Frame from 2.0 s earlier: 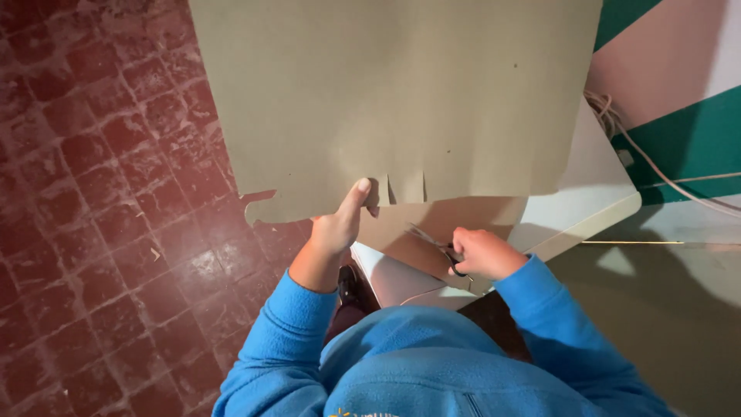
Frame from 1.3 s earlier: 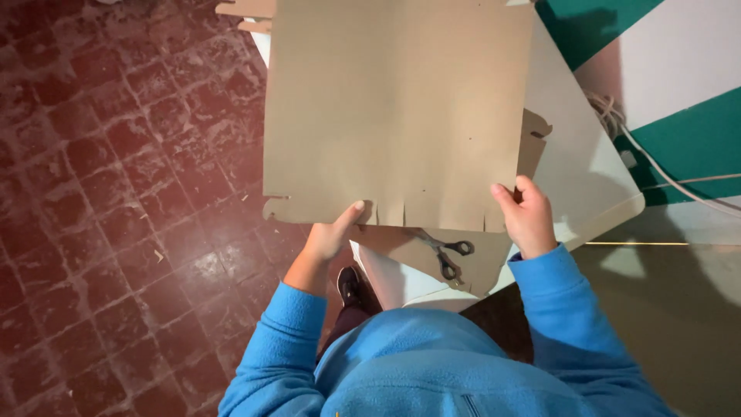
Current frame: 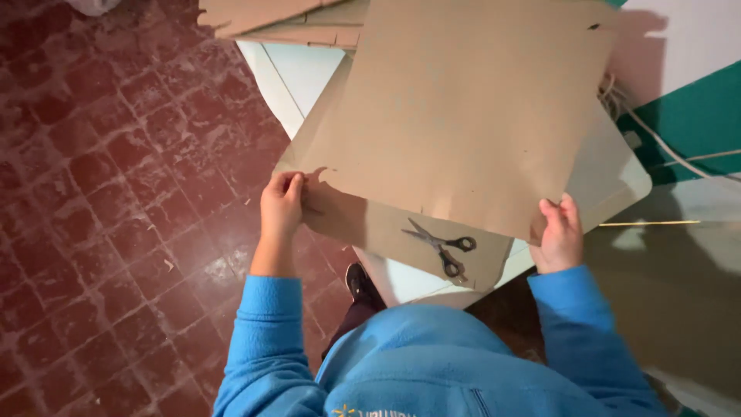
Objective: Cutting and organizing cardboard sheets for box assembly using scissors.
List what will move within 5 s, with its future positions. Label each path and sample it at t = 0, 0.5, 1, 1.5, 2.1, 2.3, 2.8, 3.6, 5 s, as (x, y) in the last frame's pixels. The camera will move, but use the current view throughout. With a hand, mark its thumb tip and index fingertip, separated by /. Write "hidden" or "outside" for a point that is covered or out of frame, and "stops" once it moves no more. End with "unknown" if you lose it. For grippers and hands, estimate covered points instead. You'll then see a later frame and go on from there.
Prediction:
black-handled scissors: (440, 244) (440, 244) (430, 251) (535, 194) (572, 177) (569, 158) (549, 159) (553, 166) (435, 230)
notched cardboard template sheet: (469, 98) (439, 128) (436, 129) (434, 136) (435, 90) (435, 60) (417, 54) (423, 70) (361, 78)
brown cardboard sheet: (388, 229) (388, 229) (383, 233) (413, 248) hidden hidden hidden hidden hidden
left hand: (300, 173)/(303, 176) (325, 173)/(318, 184) (332, 169)/(332, 172) (342, 146)/(339, 153) (322, 161)/(314, 129) (305, 142)/(293, 111) (297, 128)/(284, 119) (261, 174)/(278, 160) (372, 180)/(379, 197)
right hand: (545, 203)/(548, 188) (498, 220)/(501, 206) (440, 259)/(439, 250) (520, 196)/(530, 193) (550, 159)/(557, 157) (546, 143)/(553, 128) (527, 141)/(531, 149) (532, 147)/(540, 152) (444, 239)/(446, 220)

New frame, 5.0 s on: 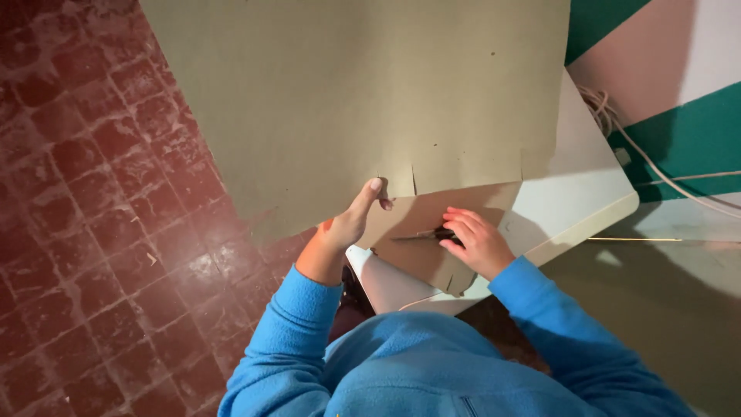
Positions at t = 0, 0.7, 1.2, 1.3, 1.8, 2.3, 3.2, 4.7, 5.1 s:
black-handled scissors: (435, 234) (454, 236) (437, 227) (439, 224) (441, 225) (444, 226) (455, 222) (425, 236) (426, 234)
notched cardboard template sheet: (376, 75) (365, 72) (370, 73) (376, 74) (381, 76) (393, 77) (422, 88) (409, 81) (416, 81)
left hand: (379, 179)/(384, 197) (374, 175)/(383, 198) (383, 178)/(397, 200) (387, 177)/(399, 201) (388, 185)/(405, 204) (392, 184)/(406, 205) (408, 195)/(420, 215) (403, 185)/(434, 205) (405, 184)/(439, 206)
right hand: (443, 244)/(447, 225) (465, 241)/(466, 231) (447, 231)/(419, 241) (436, 260)/(422, 242) (430, 260)/(434, 250) (434, 255)/(442, 252) (439, 253)/(449, 246) (421, 273)/(418, 261) (423, 274)/(409, 247)

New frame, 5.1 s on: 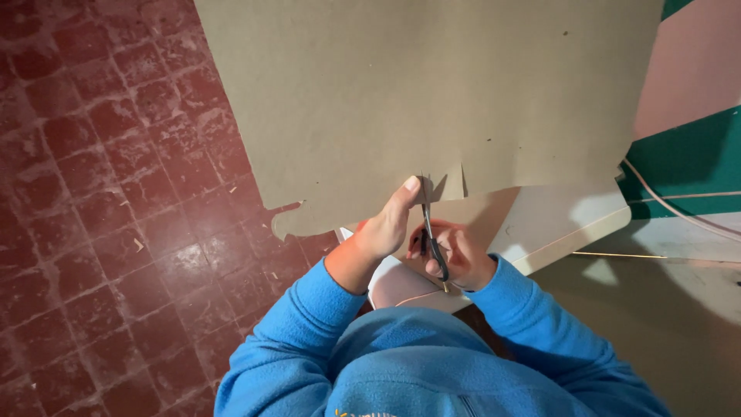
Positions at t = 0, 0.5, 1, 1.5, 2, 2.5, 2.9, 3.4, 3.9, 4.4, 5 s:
black-handled scissors: (430, 232) (432, 233) (442, 233) (459, 229) (459, 230) (480, 223) (491, 214) (462, 230) (488, 226) (520, 243) (520, 243)
notched cardboard template sheet: (428, 79) (417, 79) (419, 79) (438, 93) (438, 104) (433, 110) (438, 111) (408, 85) (399, 116) (388, 123) (391, 139)
left hand: (411, 181)/(442, 205) (411, 183)/(441, 193) (416, 186)/(441, 202) (426, 189)/(451, 205) (424, 191)/(444, 208) (424, 190)/(442, 197) (418, 178)/(434, 194) (396, 160)/(402, 170) (373, 197)/(386, 200) (355, 206)/(366, 208) (355, 216)/(367, 217)
right hand: (426, 271)/(411, 244) (423, 267)/(427, 259) (430, 262)/(433, 261) (434, 257)/(439, 258) (430, 265)/(433, 265) (432, 265)/(418, 247) (445, 252)/(409, 257) (419, 265)/(432, 249) (467, 264)/(469, 222) (481, 247)/(477, 247) (482, 198)/(483, 191)

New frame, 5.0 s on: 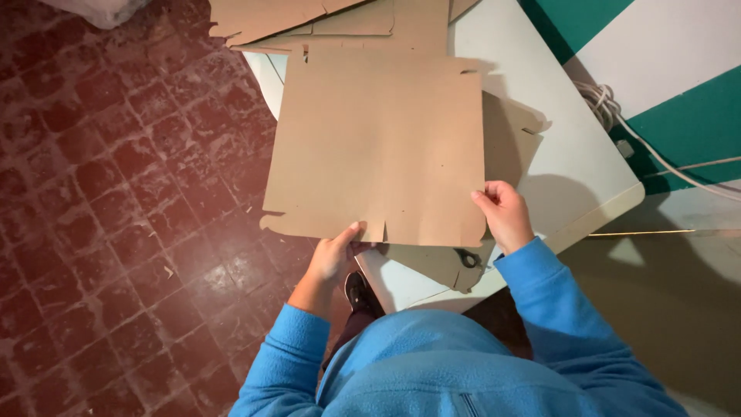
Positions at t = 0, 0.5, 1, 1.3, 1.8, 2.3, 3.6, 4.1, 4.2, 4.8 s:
black-handled scissors: (465, 256) (465, 256) (465, 256) (465, 256) (465, 256) (465, 256) (527, 254) (525, 227) (529, 226) (525, 239)
notched cardboard template sheet: (380, 146) (412, 113) (472, 98) (517, 76) (469, 118) (440, 144) (445, 139) (444, 140) (446, 140) (432, 149)
brown cardboard sheet: hidden hidden (316, 150) (297, 77) (298, 28) stops
brown cardboard sheet: (500, 156) (500, 156) (500, 156) (500, 156) (500, 156) (500, 156) (410, 249) (412, 248) (411, 250) (394, 244)
left hand: (354, 226)/(367, 225) (370, 242)/(373, 226) (348, 227)/(354, 229) (317, 159)/(332, 162) (300, 178)/(299, 172) (309, 182)/(308, 179) (327, 241)/(322, 216) (333, 243)/(329, 218) (327, 233)/(326, 214) (338, 181)/(335, 159)
right hand: (478, 192)/(480, 185) (509, 194)/(511, 186) (542, 197)/(550, 187) (571, 204)/(582, 191) (547, 215)/(556, 206) (537, 217)/(528, 203) (537, 201)/(534, 211) (521, 211)/(539, 205) (531, 205)/(537, 204) (502, 224)/(506, 228)

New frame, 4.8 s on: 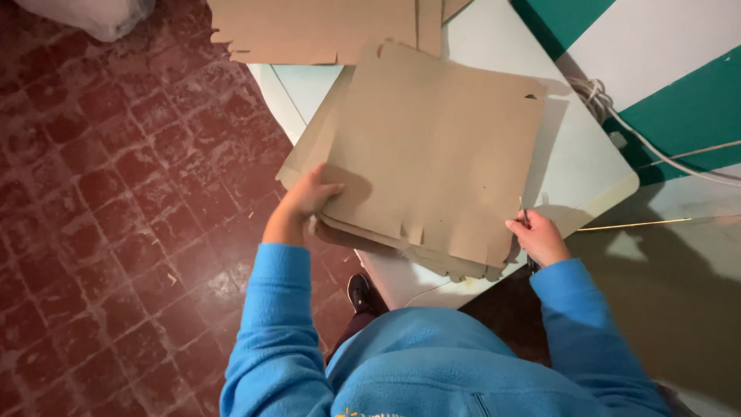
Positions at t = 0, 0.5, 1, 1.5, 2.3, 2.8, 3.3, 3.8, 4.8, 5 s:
black-handled scissors: (527, 232) (563, 216) (532, 213) (556, 201) (569, 183) (545, 206) (545, 214) (553, 202) (548, 207) (547, 207)
notched cardboard template sheet: (434, 151) (429, 152) (416, 119) (429, 100) (411, 108) (371, 106) (367, 103) (421, 104) (429, 118) (430, 113)
left hand: (342, 185)/(338, 164) (318, 230)/(322, 198) (314, 204)/(306, 182) (294, 198)/(293, 178) (394, 218)/(397, 227) (376, 209)/(381, 219) (373, 213)/(379, 221) (365, 225)/(366, 217) (309, 164)/(304, 145) (308, 167)/(302, 147)
right hand: (506, 223)/(511, 227) (530, 208)/(536, 211) (506, 201)/(509, 201) (530, 181)/(538, 187) (541, 169)/(554, 173) (510, 186)/(503, 170) (500, 201)/(497, 175) (530, 176)/(551, 186) (533, 171)/(535, 177) (541, 165)/(543, 170)

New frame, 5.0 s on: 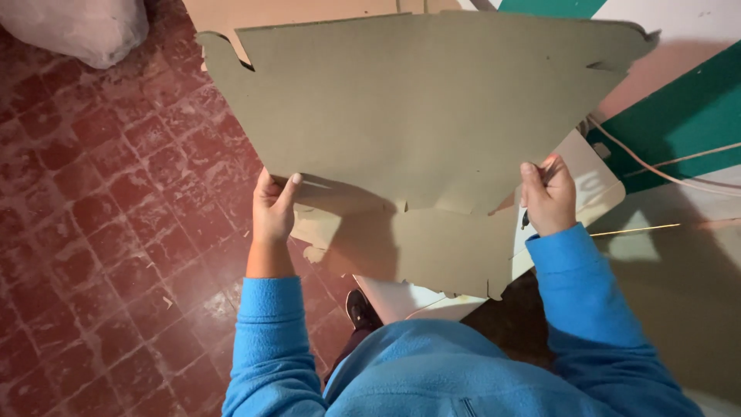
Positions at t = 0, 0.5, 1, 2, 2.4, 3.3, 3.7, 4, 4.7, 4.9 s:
black-handled scissors: (530, 206) (528, 188) (537, 177) (412, 245) (428, 247) (442, 242) stops
notched cardboard template sheet: (415, 118) (412, 109) (411, 114) (349, 105) (370, 104) (374, 100) (375, 102) (396, 117) (477, 103) (470, 106)
left hand: (297, 176)/(290, 157) (299, 182)/(291, 165) (348, 234)/(342, 210) (356, 198)/(364, 211) (364, 197)/(376, 214) (367, 194)/(384, 201) (363, 197)/(368, 203) (385, 219)/(390, 219) (376, 265)/(373, 279) (331, 228)/(322, 232)
right hand: (526, 165)/(529, 170) (510, 169)/(516, 174) (525, 155)/(530, 160) (430, 244)/(435, 223) (449, 249)/(456, 230) (456, 237)/(466, 229) (527, 159)/(514, 157) (505, 178)/(507, 174) (545, 176)/(547, 168) (539, 178)/(539, 169)

